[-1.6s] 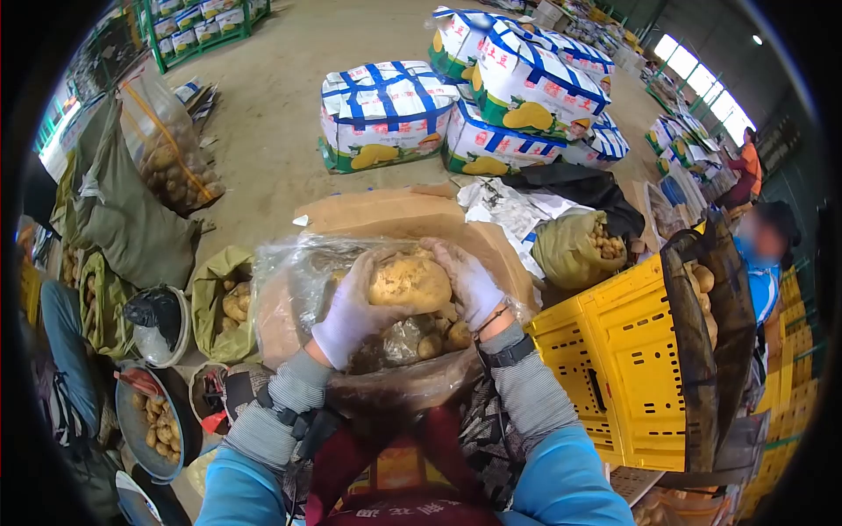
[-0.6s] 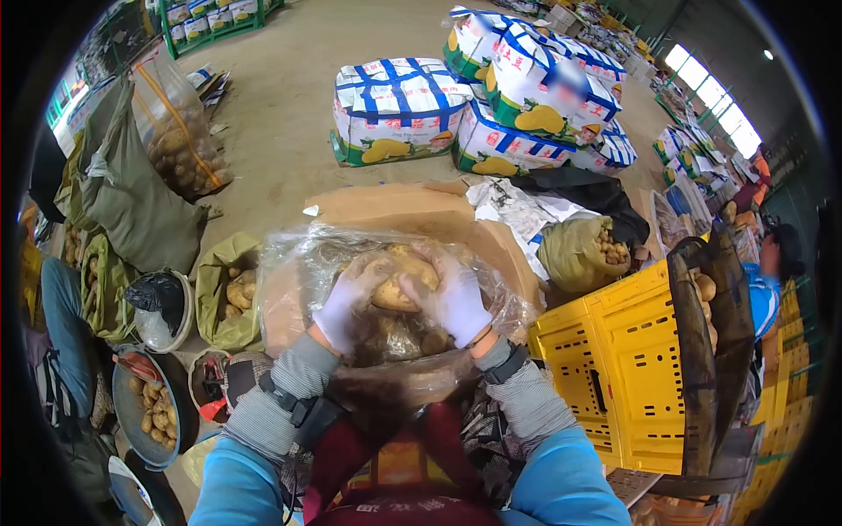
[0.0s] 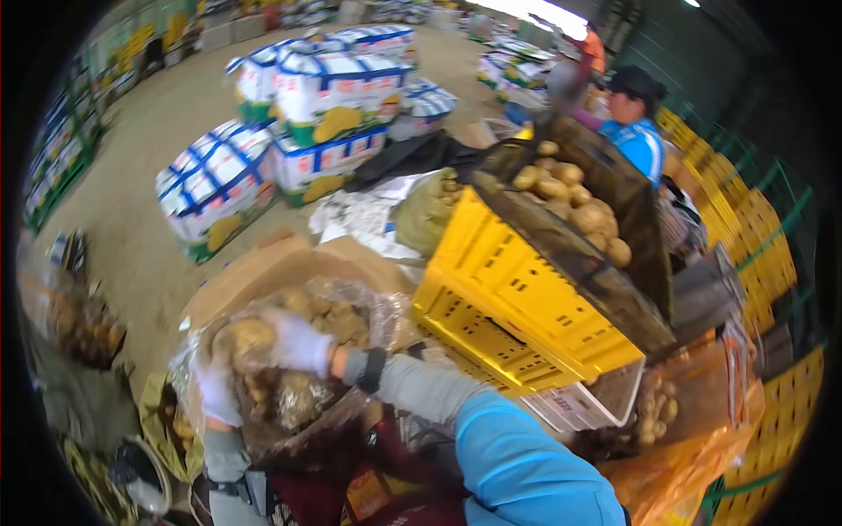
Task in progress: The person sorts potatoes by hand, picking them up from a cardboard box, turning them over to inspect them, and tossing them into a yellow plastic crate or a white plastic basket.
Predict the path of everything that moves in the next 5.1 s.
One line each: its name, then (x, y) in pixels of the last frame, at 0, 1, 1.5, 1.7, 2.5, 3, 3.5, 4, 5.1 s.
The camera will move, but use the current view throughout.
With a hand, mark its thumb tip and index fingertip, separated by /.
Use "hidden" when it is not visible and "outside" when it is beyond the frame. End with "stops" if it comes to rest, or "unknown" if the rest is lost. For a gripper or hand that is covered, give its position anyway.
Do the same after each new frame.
small round potato: hidden hidden hidden hidden hidden hidden (238, 342) (228, 334) (217, 341)
small dirty potato: hidden hidden hidden hidden hidden hidden (254, 321) (274, 308) (263, 317)
left hand: (223, 335)/(230, 323) (196, 357)/(205, 344) (154, 363)/(165, 344) (147, 371)/(154, 351) (149, 367)/(163, 351) (154, 362)/(165, 349) (239, 359)/(226, 326) (211, 345)/(223, 320) (192, 348)/(215, 330)
right hand: (250, 365)/(241, 317) (612, 376)/(608, 373) (418, 330)/(406, 306) (268, 392)/(265, 379) (273, 370)/(274, 377) (245, 379)/(251, 367) (262, 354)/(246, 306) (286, 298)/(271, 292) (268, 295)/(267, 305)

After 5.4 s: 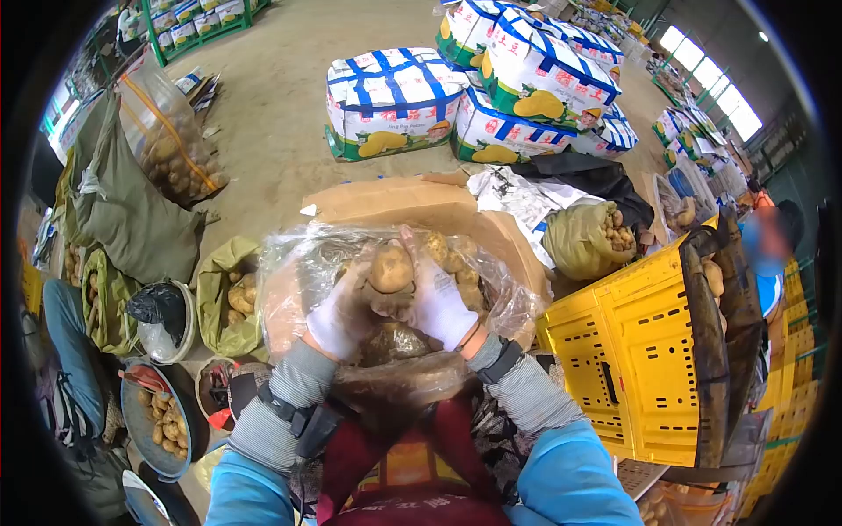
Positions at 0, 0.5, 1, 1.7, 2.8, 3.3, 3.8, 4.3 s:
small round potato: (391, 268) (399, 279) (394, 271) (404, 282) hidden hidden hidden hidden
left hand: (373, 270)/(394, 253) (381, 270)/(413, 269) (384, 281)/(382, 247) (396, 285)/(398, 271) (338, 255)/(350, 249) (309, 245)/(331, 238) (337, 250)/(357, 245) (409, 287)/(414, 258)
right hand: (374, 311)/(406, 230) (427, 249)/(422, 236) (397, 299)/(400, 244) (393, 306)/(405, 256) (759, 333)/(754, 281) (429, 243)/(448, 239) (442, 241)/(436, 235) (383, 305)/(381, 261)

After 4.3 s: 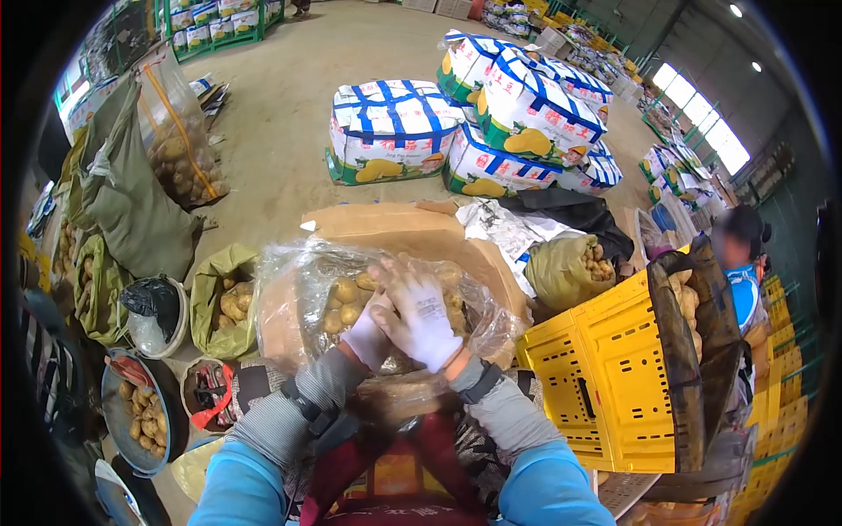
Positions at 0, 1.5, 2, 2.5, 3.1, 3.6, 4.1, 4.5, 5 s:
left hand: (402, 295)/(408, 271) (379, 262)/(404, 262) (394, 278)/(400, 254) (391, 298)/(386, 256) (389, 297)/(393, 256) (390, 293)/(384, 254) (379, 282)/(376, 254) (390, 297)/(390, 253) (391, 299)/(391, 253)
right hand: (380, 308)/(380, 269) (408, 311)/(427, 251) (455, 257)/(441, 254) (413, 284)/(418, 267) (415, 283)/(418, 263) (433, 273)/(418, 266) (442, 268)/(412, 265) (428, 274)/(417, 271) (403, 292)/(397, 263)

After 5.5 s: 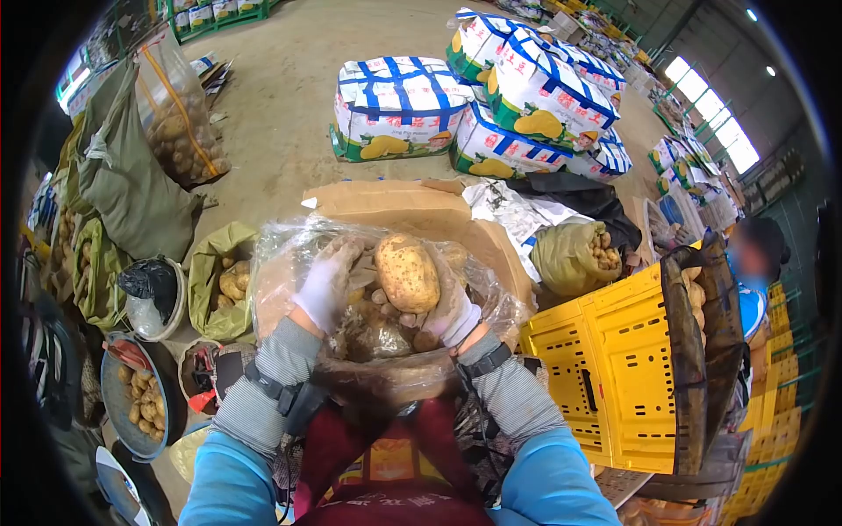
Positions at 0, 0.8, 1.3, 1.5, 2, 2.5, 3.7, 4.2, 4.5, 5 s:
large speckled oblong potato: (407, 274) (289, 276) (236, 277) stops
plump speckled potato: hidden (392, 256) (392, 256) (382, 248) (383, 245) (408, 273) (406, 269) (410, 255) (415, 258) (431, 265)
left hand: (366, 251)/(371, 242) (213, 244)/(228, 250) (285, 237)/(295, 225) (274, 229)/(292, 223) (312, 228)/(327, 221) (422, 303)/(409, 254) (374, 242)/(416, 260) (395, 247)/(390, 231) (425, 287)/(406, 232) (402, 259)/(408, 235)
right hand: (399, 307)/(406, 254) (427, 275)/(427, 268) (394, 307)/(398, 307) (381, 268)/(407, 246) (403, 243)/(391, 244) (419, 279)/(431, 242) (436, 235)/(427, 234) (428, 249)/(434, 226) (429, 248)/(438, 223) (458, 237)/(430, 241)

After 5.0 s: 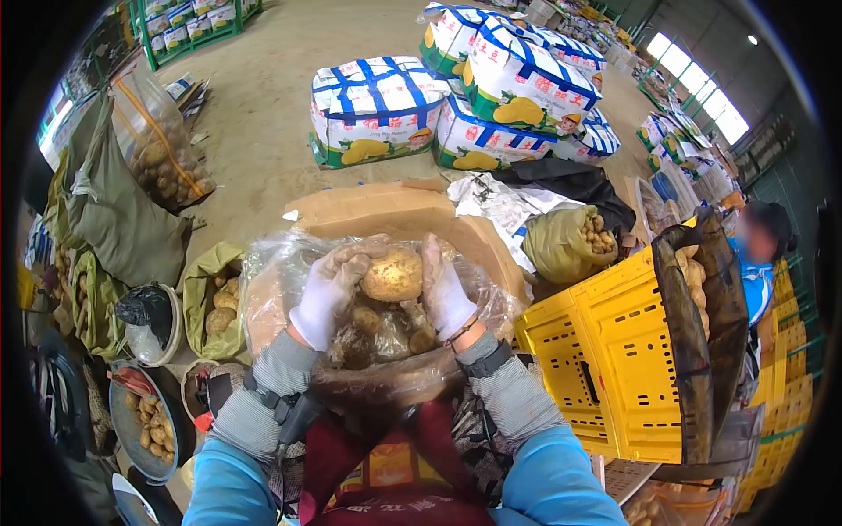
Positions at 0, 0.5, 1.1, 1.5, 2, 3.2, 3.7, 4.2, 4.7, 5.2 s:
plump speckled potato: (393, 275) (391, 270) (387, 274) (386, 269) (384, 263) (405, 286) (537, 318) (677, 519) (653, 519) (627, 430)
left hand: (373, 268)/(379, 242) (373, 278)/(379, 253) (373, 291)/(380, 252) (372, 288)/(367, 245) (345, 255)/(355, 244) (368, 293)/(358, 278) (334, 253)/(335, 236) (325, 242)/(329, 239) (317, 246)/(323, 240) (184, 235)/(196, 230)
right hand: (431, 239)/(406, 244) (446, 249)/(450, 230) (431, 225)/(430, 222) (422, 239)/(386, 254) (391, 286)/(393, 234) (393, 309)/(407, 256) (542, 358)/(582, 294) outside/(688, 509) (672, 521)/(676, 509) (668, 411)/(636, 402)

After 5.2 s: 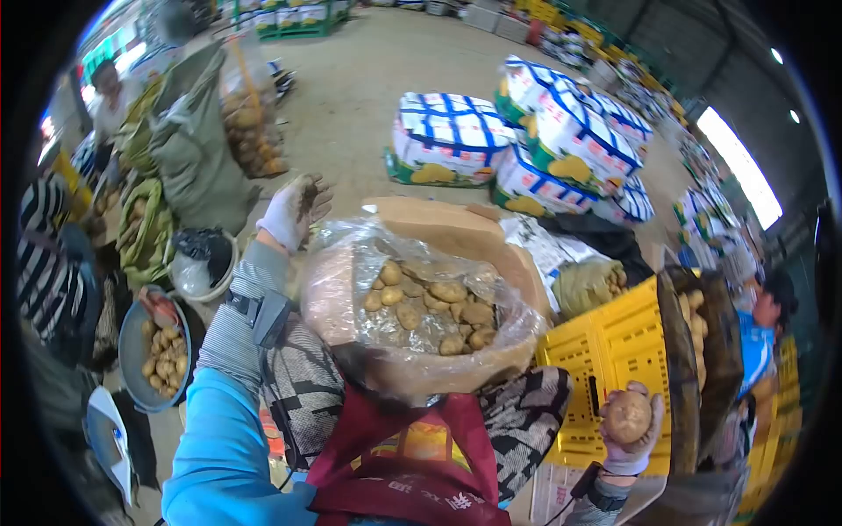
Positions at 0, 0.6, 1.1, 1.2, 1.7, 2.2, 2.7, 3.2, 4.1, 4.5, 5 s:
plump speckled potato: (628, 416) (308, 250) (271, 247) stops
left hand: (307, 182)/(318, 182) (252, 286)/(235, 302) (237, 290)/(240, 294) (238, 260)/(243, 262) (384, 214)/(402, 219) (393, 205)/(405, 204) (394, 200)/(407, 201) (398, 202)/(411, 205) (395, 201)/(410, 204) (401, 199)/(412, 202) (406, 207)/(421, 207)
right hand: (663, 395)/(637, 385) (291, 213)/(286, 220) (437, 264)/(438, 268) (461, 279)/(459, 284) (484, 294)/(474, 302) (439, 256)/(426, 266) (490, 193)/(468, 212) (558, 196)/(546, 194) (509, 205)/(528, 190) (469, 286)/(470, 265) (471, 289)/(483, 278)

